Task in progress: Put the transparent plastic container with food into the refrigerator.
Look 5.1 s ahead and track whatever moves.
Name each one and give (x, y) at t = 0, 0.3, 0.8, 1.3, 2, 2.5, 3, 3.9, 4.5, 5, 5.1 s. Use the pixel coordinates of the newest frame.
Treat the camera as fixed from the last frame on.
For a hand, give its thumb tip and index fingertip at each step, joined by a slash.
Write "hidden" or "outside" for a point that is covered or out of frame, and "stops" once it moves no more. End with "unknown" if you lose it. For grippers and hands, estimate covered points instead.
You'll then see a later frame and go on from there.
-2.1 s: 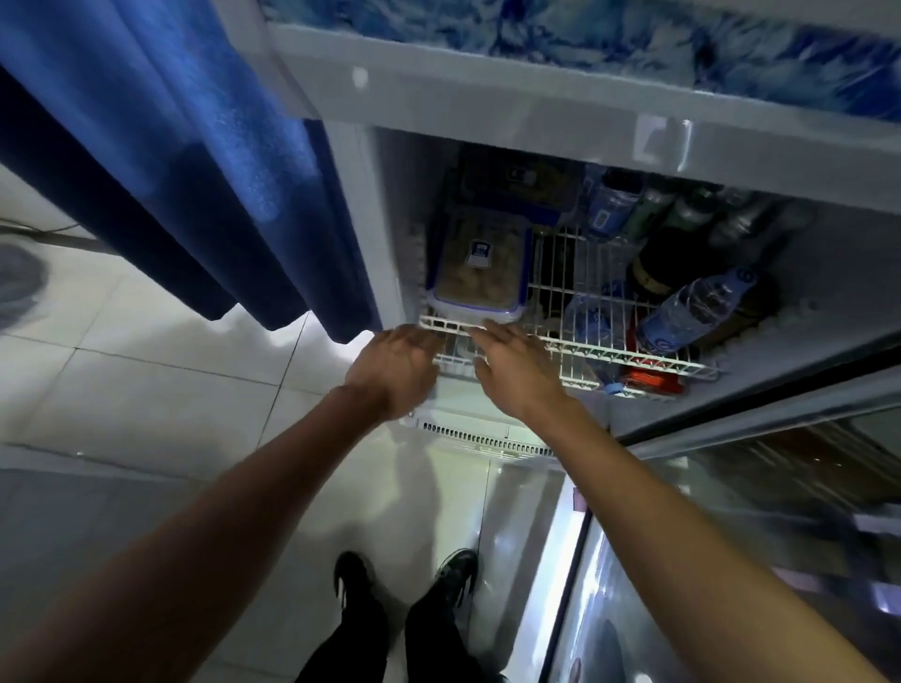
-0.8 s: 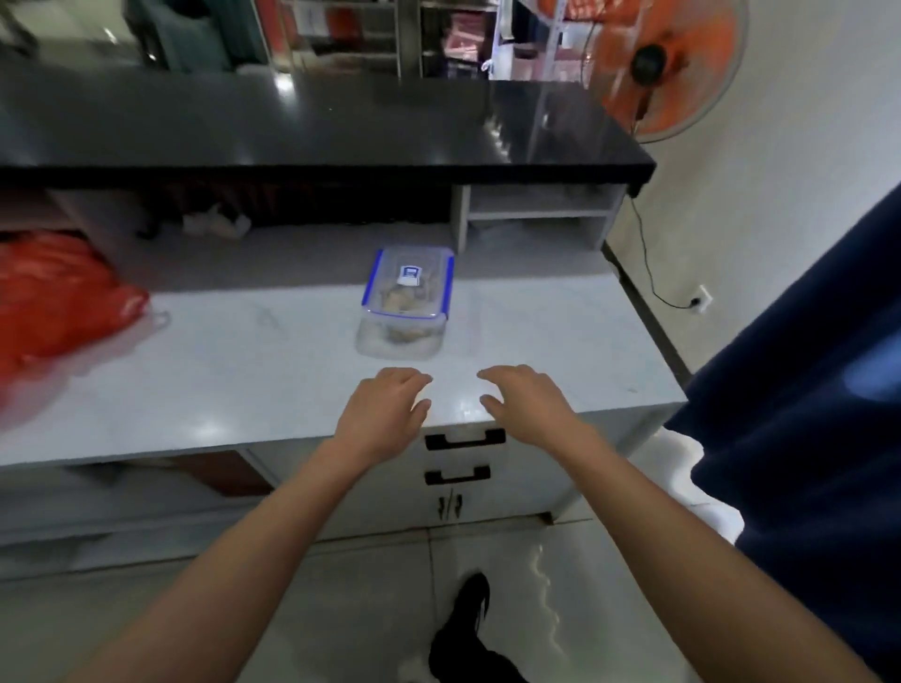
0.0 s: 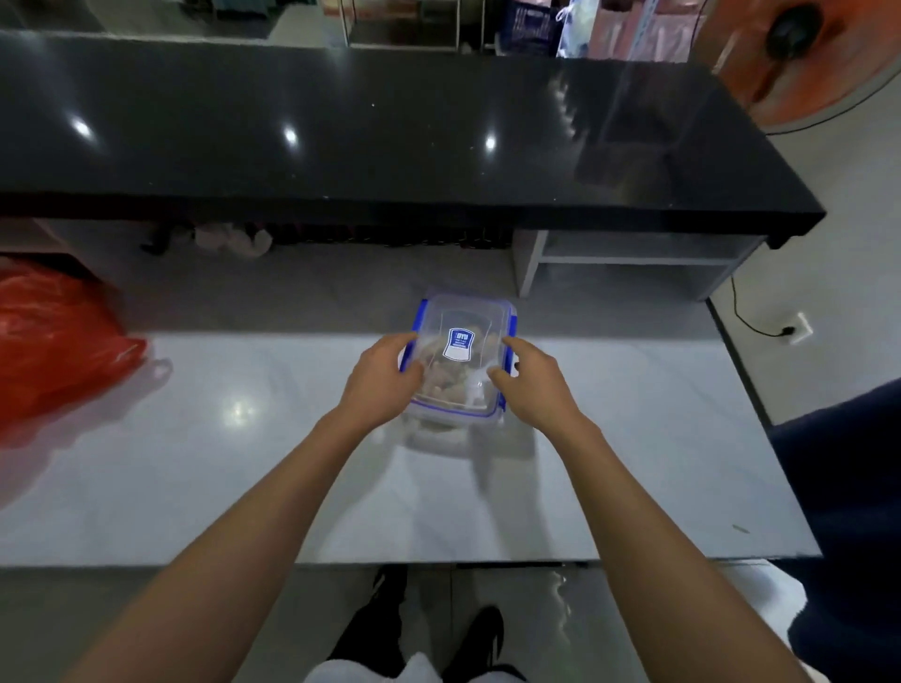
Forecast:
transparent food container with blue clips: (459, 360) (461, 359) (515, 407) outside outside outside outside outside outside stops
left hand: (418, 363)/(416, 337) (428, 346)/(418, 320) (489, 382)/(493, 347) outside outside unknown
right hand: (497, 367)/(501, 341) (493, 362)/(507, 349) (551, 438)/(544, 422) outside outside unknown

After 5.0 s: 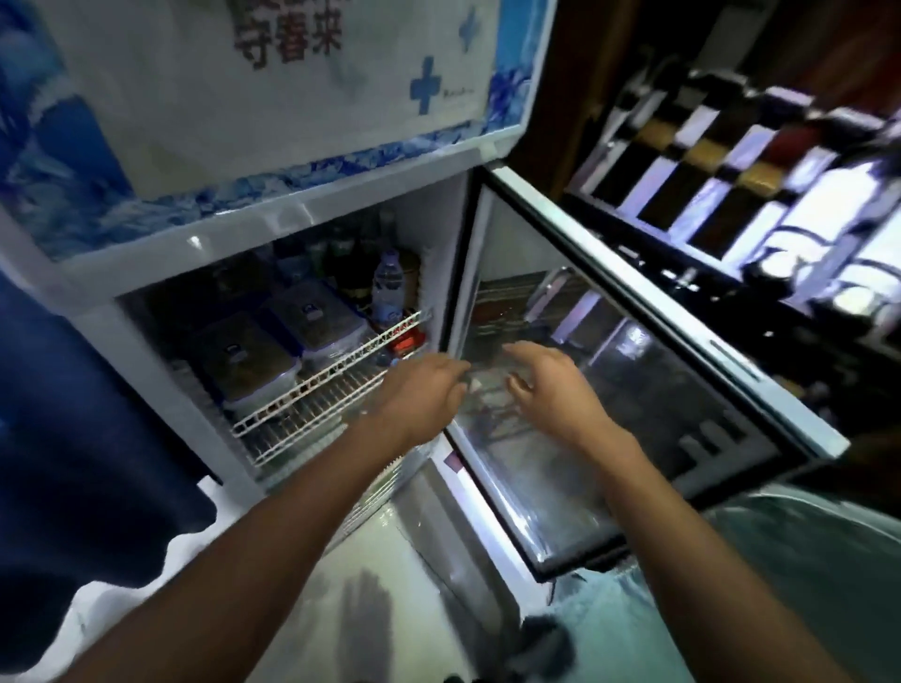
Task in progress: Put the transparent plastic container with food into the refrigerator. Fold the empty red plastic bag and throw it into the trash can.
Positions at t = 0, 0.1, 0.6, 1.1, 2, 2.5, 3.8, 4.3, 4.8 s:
glass refrigerator door: (612, 373) (612, 373) (638, 429) (612, 503) (354, 388) (359, 355) hidden hidden hidden
left hand: (460, 383)/(464, 366) (519, 383)/(524, 358) (757, 464)/(771, 423) (630, 522)/(626, 474) (118, 445)/(109, 378) (104, 383)/(75, 323) unknown
right hand: (512, 376)/(508, 358) (571, 365)/(566, 341) (834, 458)/(823, 459) (698, 506)/(675, 481) (239, 399)/(201, 337) (214, 374)/(170, 302) unknown

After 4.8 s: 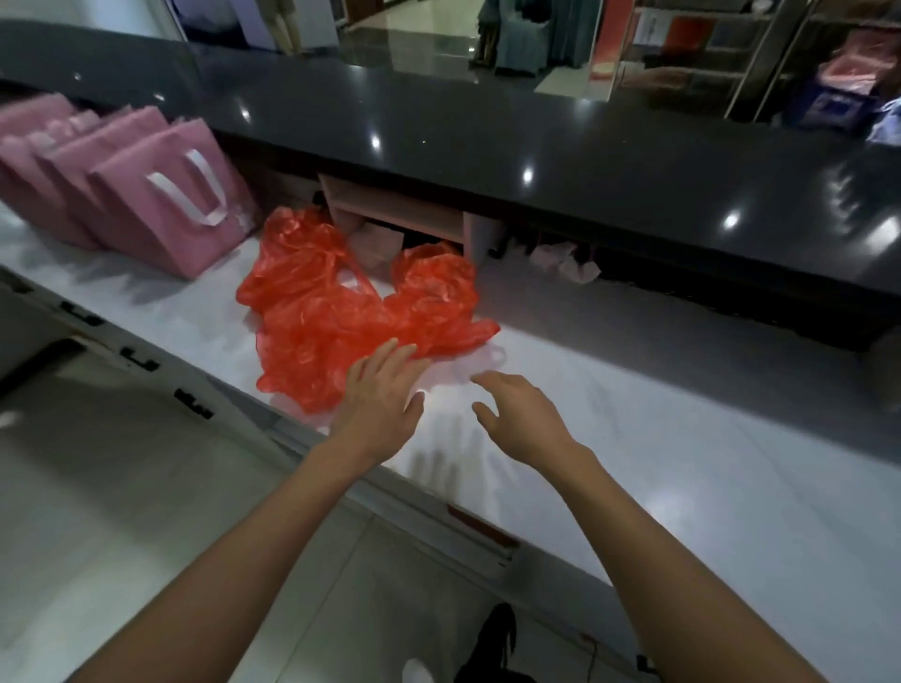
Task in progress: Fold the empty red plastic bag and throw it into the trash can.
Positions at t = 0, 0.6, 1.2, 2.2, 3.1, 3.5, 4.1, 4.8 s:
red plastic bag: (318, 348) (335, 346) (366, 242) (625, 415) (593, 428) (597, 418) (571, 394) (572, 416)
left hand: (417, 395)/(423, 367) (306, 350)/(287, 303) (302, 202)/(309, 186) (581, 392)/(619, 376) (560, 453)/(582, 428) (510, 418)/(530, 416) (572, 440)/(570, 408) (525, 446)/(533, 406)
right hand: (476, 403)/(473, 374) (363, 341)/(350, 302) (420, 196)/(398, 170) (656, 440)/(661, 413) (620, 421)/(630, 396) (651, 425)/(676, 408) (628, 417)/(638, 380) (627, 400)/(653, 378)

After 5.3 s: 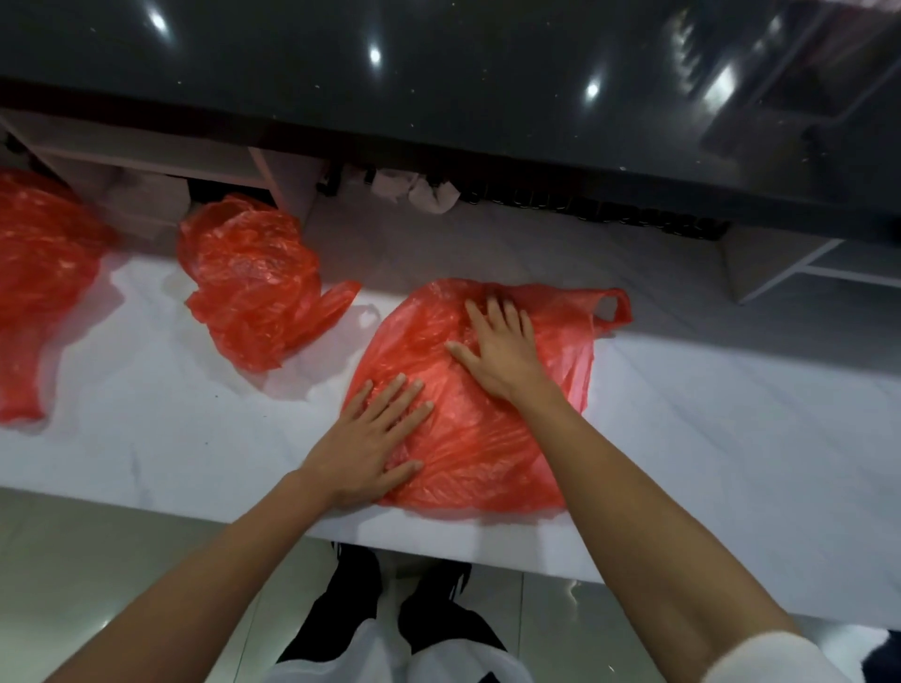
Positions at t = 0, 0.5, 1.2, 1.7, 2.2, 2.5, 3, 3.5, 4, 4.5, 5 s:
red plastic bag: (472, 399) (486, 359) (475, 367) stops
red plastic bag: (256, 282) (256, 282) (256, 282) (239, 295) (253, 225) (370, 229) (498, 243) (566, 349) (536, 386) (502, 368) (482, 387)
left hand: (421, 459)/(427, 399) (441, 419)/(443, 365) (229, 296)/(237, 255) (245, 333)/(257, 296) (192, 187)/(199, 190) (235, 170)/(242, 171) (479, 242)/(476, 221) (510, 322)/(512, 247) (481, 351)/(474, 324) (460, 373)/(461, 337) (429, 379)/(427, 339)
right hand: (453, 340)/(474, 301) (490, 406)/(495, 373) (290, 315)/(309, 248) (275, 352)/(328, 292) (388, 272)/(373, 245) (537, 316)/(530, 289) (493, 281)/(504, 249) (653, 285)/(621, 287) (657, 375)/(688, 344) (652, 367)/(651, 320) (554, 384)/(551, 355)

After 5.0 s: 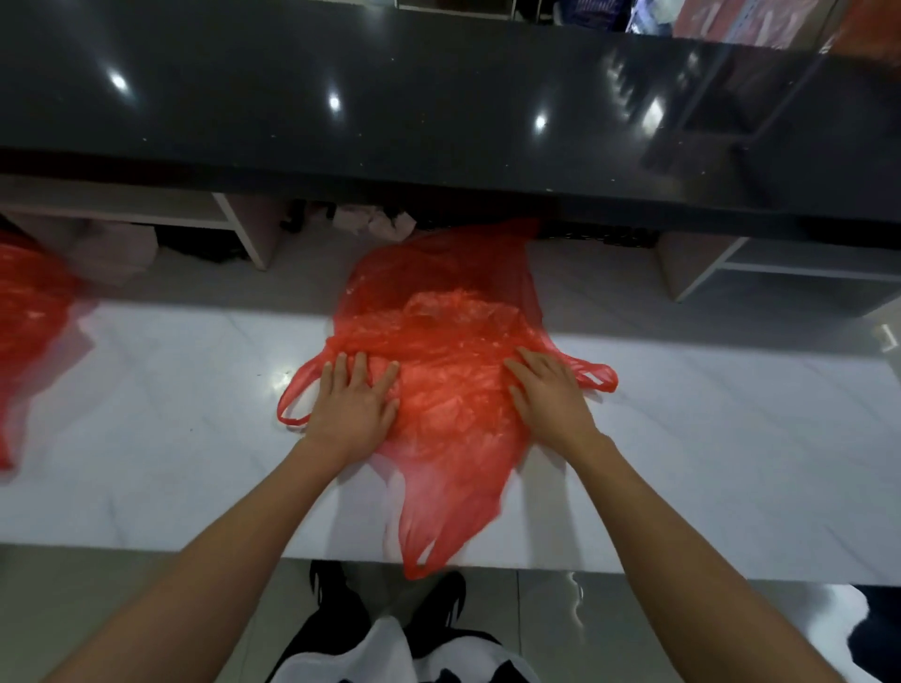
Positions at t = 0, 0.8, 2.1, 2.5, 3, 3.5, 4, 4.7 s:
red plastic bag: (448, 397) (435, 423) (471, 361) (405, 382) (337, 378) stops
red plastic bag: (31, 310) (31, 310) (31, 310) (31, 310) (31, 310) (31, 310) (61, 345) (299, 283)
left hand: (397, 394)/(393, 357) (418, 405)/(412, 370) (447, 391)/(443, 350) (370, 420)/(363, 380) (219, 370)/(227, 342) outside outside (122, 312)/(145, 278)
right hand: (515, 388)/(510, 361) (455, 394)/(460, 353) (502, 380)/(538, 356) (464, 370)/(476, 350) (346, 308)/(341, 294) outside outside (360, 262)/(360, 222)

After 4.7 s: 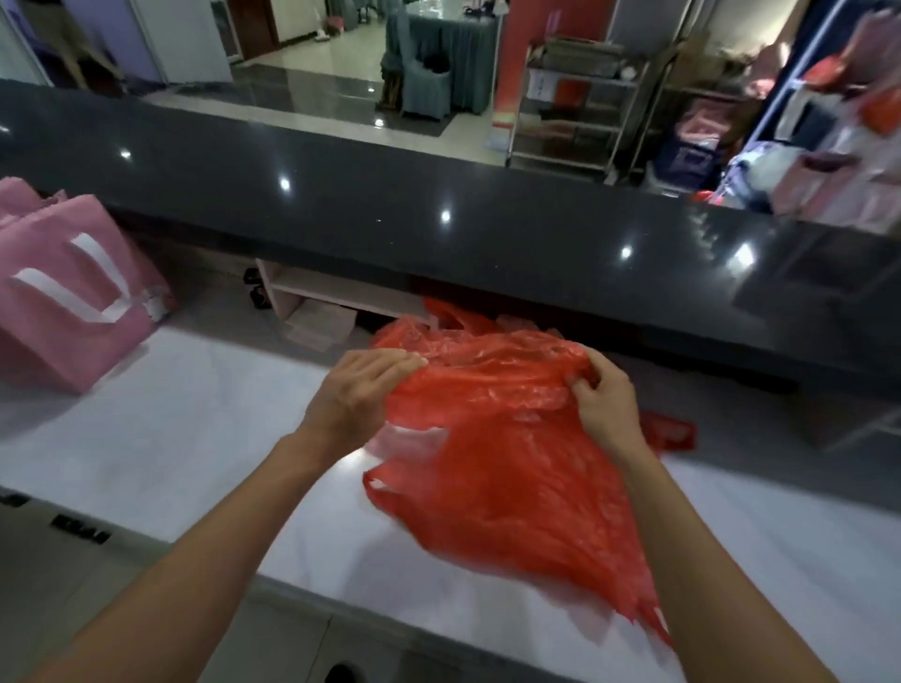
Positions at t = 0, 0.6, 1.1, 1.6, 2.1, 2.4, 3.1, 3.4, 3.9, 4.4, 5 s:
red plastic bag: (662, 434) (662, 434) (662, 434) (662, 434) (662, 434) (695, 491) (689, 508) (667, 488) (586, 500) (586, 509) (571, 509)
red plastic bag: (514, 500) (514, 500) (514, 500) (514, 500) (514, 500) (636, 450) (631, 460) (621, 477) (589, 519) stops
red plastic bag: (481, 377) (600, 442) (630, 490) (604, 480) (588, 505) (588, 522) (590, 517) (592, 508) (553, 514) (553, 506) (568, 512)
left hand: (385, 384)/(415, 363) (579, 524)/(612, 483) (622, 543)/(605, 498) (602, 543)/(598, 502) (580, 612)/(597, 529) (561, 571)/(598, 518) (565, 548)/(576, 535) (607, 568)/(586, 497) (566, 474)/(560, 476) (584, 535)/(591, 506) (581, 509)/(574, 483)
right hand: (565, 376)/(568, 344) (648, 463)/(672, 417) (707, 539)/(706, 502) (641, 503)/(662, 469) (626, 528)/(640, 493) (620, 560)/(622, 521) (633, 601)/(620, 545) (670, 572)/(644, 520) (622, 519)/(628, 521) (602, 506)/(614, 507) (607, 534)/(610, 503)

